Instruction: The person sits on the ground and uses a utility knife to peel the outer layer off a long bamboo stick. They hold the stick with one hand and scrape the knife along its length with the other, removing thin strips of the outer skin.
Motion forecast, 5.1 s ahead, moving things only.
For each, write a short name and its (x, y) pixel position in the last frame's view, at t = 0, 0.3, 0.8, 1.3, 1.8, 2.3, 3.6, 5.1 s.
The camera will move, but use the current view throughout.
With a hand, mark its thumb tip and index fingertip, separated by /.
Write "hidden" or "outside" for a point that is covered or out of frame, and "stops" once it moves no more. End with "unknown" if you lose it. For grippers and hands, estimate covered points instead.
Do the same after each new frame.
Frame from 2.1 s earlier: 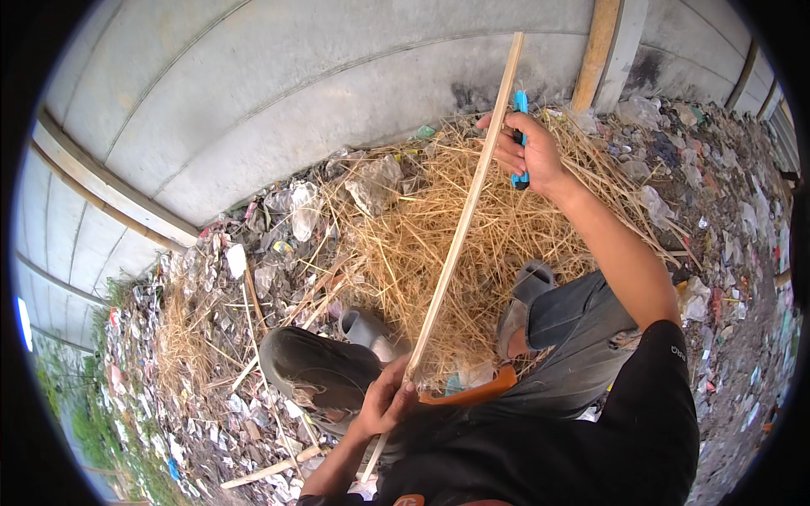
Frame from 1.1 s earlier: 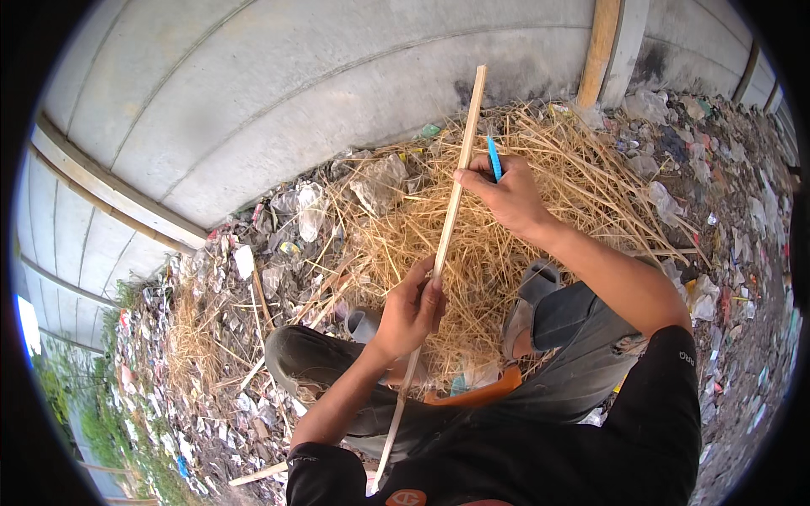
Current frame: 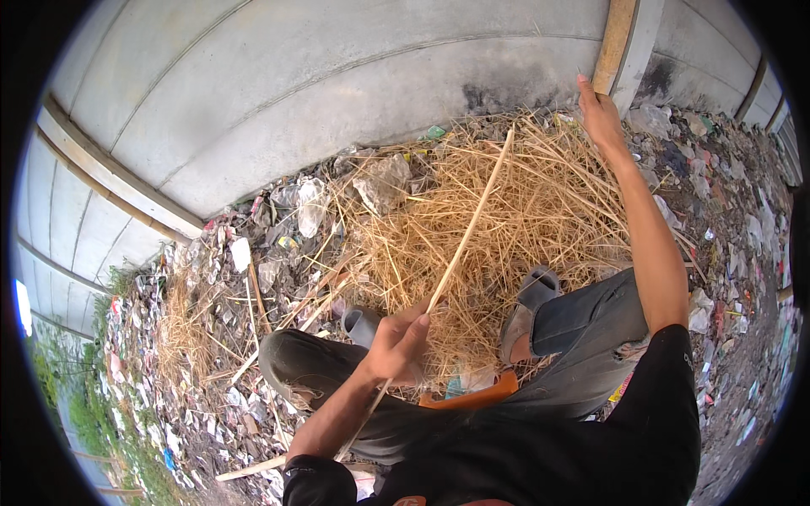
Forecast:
long bamboo stick: (438, 292) (418, 267) (417, 282) (452, 310) (406, 274) (438, 279) (453, 262) (431, 245)
blue utility knife: (590, 101) (467, 214) (463, 201) (560, 112) (522, 124) (502, 164) (531, 127) (477, 154)
left hand: (428, 325)/(438, 300) (411, 286)/(416, 256) (418, 298)/(419, 265) (425, 345)/(433, 314) (403, 305)/(405, 270) (429, 317)/(434, 281) (415, 322)/(431, 302) (404, 299)/(421, 281)
right hand: (575, 74)/(587, 114) (448, 217)/(488, 238) (438, 217)/(476, 238) (540, 96)/(558, 132) (503, 120)/(523, 150) (473, 158)/(475, 177) (523, 120)/(537, 146) (461, 170)/(478, 194)

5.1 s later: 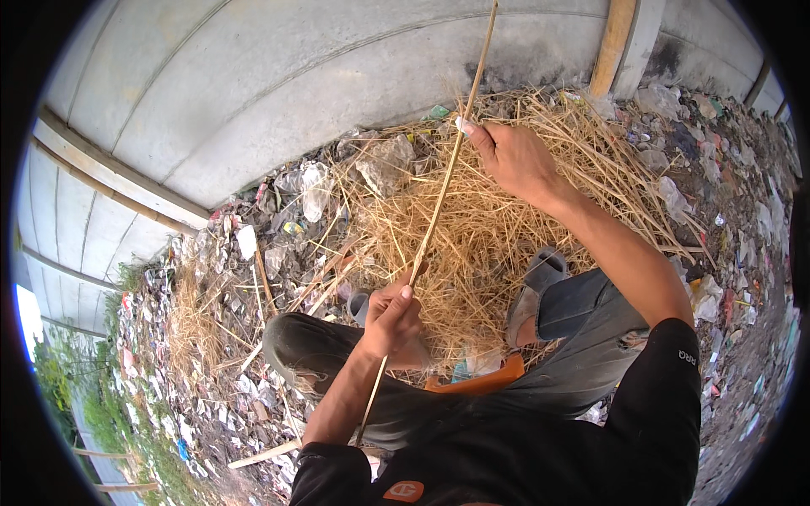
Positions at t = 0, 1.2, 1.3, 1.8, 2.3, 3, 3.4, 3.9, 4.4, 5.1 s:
long bamboo stick: (432, 228) (421, 239) (423, 237) (423, 240) (427, 237) (423, 250) (421, 243) (425, 245) (424, 244) (422, 236)
blue utility knife: (476, 133) (443, 225) (444, 224) (460, 247) (458, 247) (464, 249) (449, 237) (464, 255) (466, 254) (449, 235)
right hand: (459, 150)/(480, 174) (435, 218)/(464, 241) (434, 221)/(463, 240) (435, 219)/(466, 251) (438, 226)/(465, 256) (439, 221)/(463, 250) (431, 231)/(458, 249) (436, 230)/(463, 257) (436, 229)/(464, 255) (431, 229)/(473, 244)

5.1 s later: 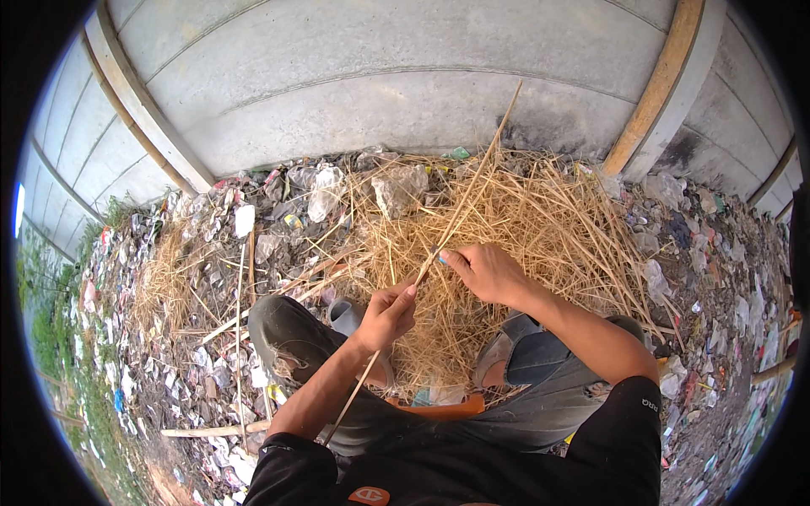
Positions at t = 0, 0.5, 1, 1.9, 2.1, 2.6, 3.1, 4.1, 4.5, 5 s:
long bamboo stick: (430, 258) (394, 247) (384, 247) (350, 267) (355, 262) (347, 259) (349, 254) (391, 252) (406, 254) (259, 139)
blue utility knife: (456, 263) (469, 259) (473, 250) (435, 338) (436, 333) (455, 215) (412, 210) (475, 244) (475, 261) (434, 285)
left hand: (412, 287)/(429, 284) (380, 273)/(398, 261) (370, 267)/(389, 257) (341, 277)/(358, 270) (346, 276)/(363, 269) (342, 270)/(356, 260) (343, 268)/(356, 251) (376, 282)/(392, 269) (392, 285)/(405, 268) (282, 136)/(293, 122)
right hand: (443, 253)/(474, 277) (451, 265)/(472, 269) (463, 259)/(472, 258) (434, 343)/(441, 342) (433, 337)/(442, 338) (438, 213)/(442, 209) (403, 205)/(396, 195) (476, 242)/(465, 243) (467, 259)/(459, 270) (415, 301)/(419, 295)

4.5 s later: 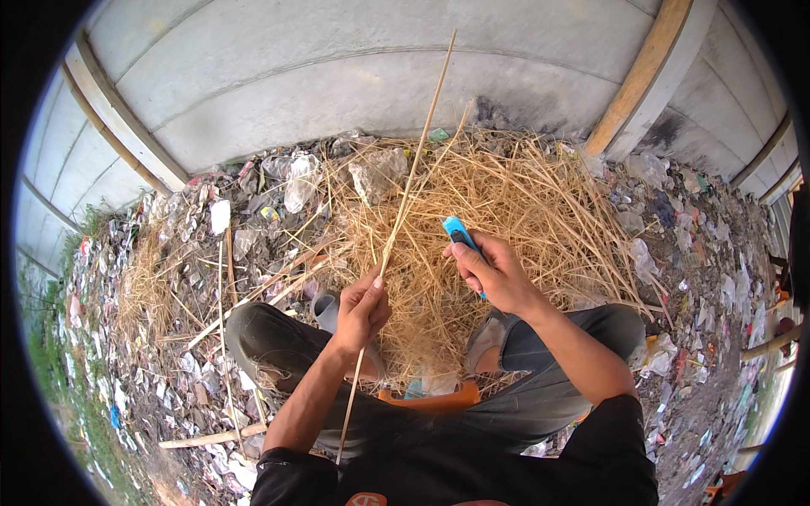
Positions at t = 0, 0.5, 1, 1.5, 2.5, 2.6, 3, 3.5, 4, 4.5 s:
long bamboo stick: (390, 245) (224, 133) (412, 274) (423, 279) (426, 242) (425, 249) (421, 260) (392, 252) (404, 266) (403, 265)
blue utility knife: (466, 250) (426, 280) (487, 236) (529, 184) (445, 243) (445, 248) (480, 261) (454, 255) (430, 264) (434, 258)
left hand: (378, 279)/(390, 259) (249, 126)/(262, 110) (414, 269)/(430, 250) (387, 351)/(376, 316) (417, 282)/(411, 263) (416, 287)/(412, 268) (400, 287)/(411, 290) (383, 266)/(401, 252) (399, 274)/(412, 257) (396, 275)/(414, 261)
right hand: (457, 249)/(448, 260) (407, 300)/(410, 292) (467, 217)/(458, 221) (506, 173)/(497, 167) (426, 260)/(435, 267) (428, 266)/(439, 271) (469, 292)/(475, 290) (448, 258)/(473, 268) (423, 271)/(452, 275) (425, 266)/(457, 261)

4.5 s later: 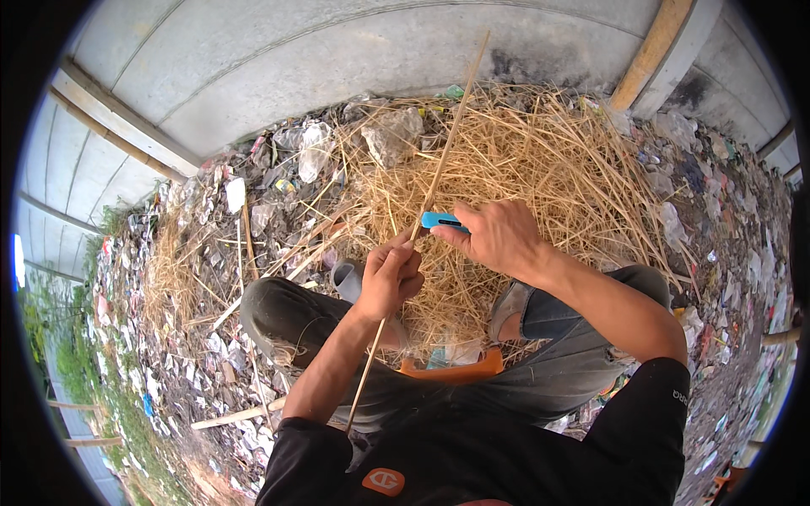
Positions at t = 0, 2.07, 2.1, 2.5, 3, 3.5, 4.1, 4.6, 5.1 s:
long bamboo stick: (415, 233) (453, 223) (452, 223) (440, 222) (427, 227) (417, 242) (416, 227) (428, 237) (431, 252)
blue utility knife: (448, 224) (486, 192) (484, 192) (471, 211) (451, 236) (594, 98) (445, 234) (478, 183) (516, 147)
left hand: (408, 244)/(427, 227) (442, 251)/(455, 237) (440, 250)/(454, 236) (428, 245)/(443, 229) (422, 238)/(436, 227) (411, 265)/(424, 250) (410, 237)/(428, 230) (419, 259)/(435, 248) (410, 290)/(422, 275)
right hand: (438, 234)/(474, 226) (450, 211)/(467, 209) (449, 211)/(467, 209) (453, 217)/(477, 232) (437, 247)/(475, 246) (576, 87)/(589, 125) (430, 241)/(469, 244) (466, 184)/(498, 204) (504, 144)/(529, 169)

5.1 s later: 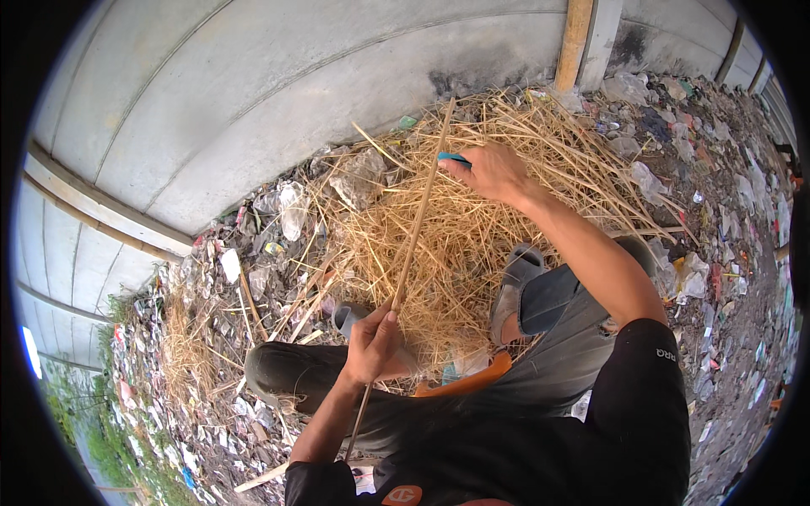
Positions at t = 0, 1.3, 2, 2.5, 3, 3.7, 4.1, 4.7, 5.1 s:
long bamboo stick: (404, 276) (382, 266) (371, 288) (376, 284) (368, 268) (321, 280) (317, 250) (378, 274) (381, 304)
blue utility knife: (458, 159) (408, 271) (394, 271) (401, 207) (394, 271) (559, 97) (448, 159) (441, 182) (489, 124)
left hand: (392, 313)/(402, 298) (388, 287)/(387, 268) (377, 300)/(365, 278) (382, 301)/(376, 279) (375, 283)/(376, 263) (334, 337)/(328, 308) (318, 283)/(321, 253) (378, 304)/(373, 276) (374, 344)/(369, 318)
right hand: (444, 161)/(477, 176) (394, 281)/(424, 274) (383, 286)/(408, 266) (388, 220)/(421, 212) (384, 284)/(417, 271) (547, 82)/(556, 117) (434, 167)/(460, 179) (430, 182)/(453, 196) (479, 126)/(497, 137)

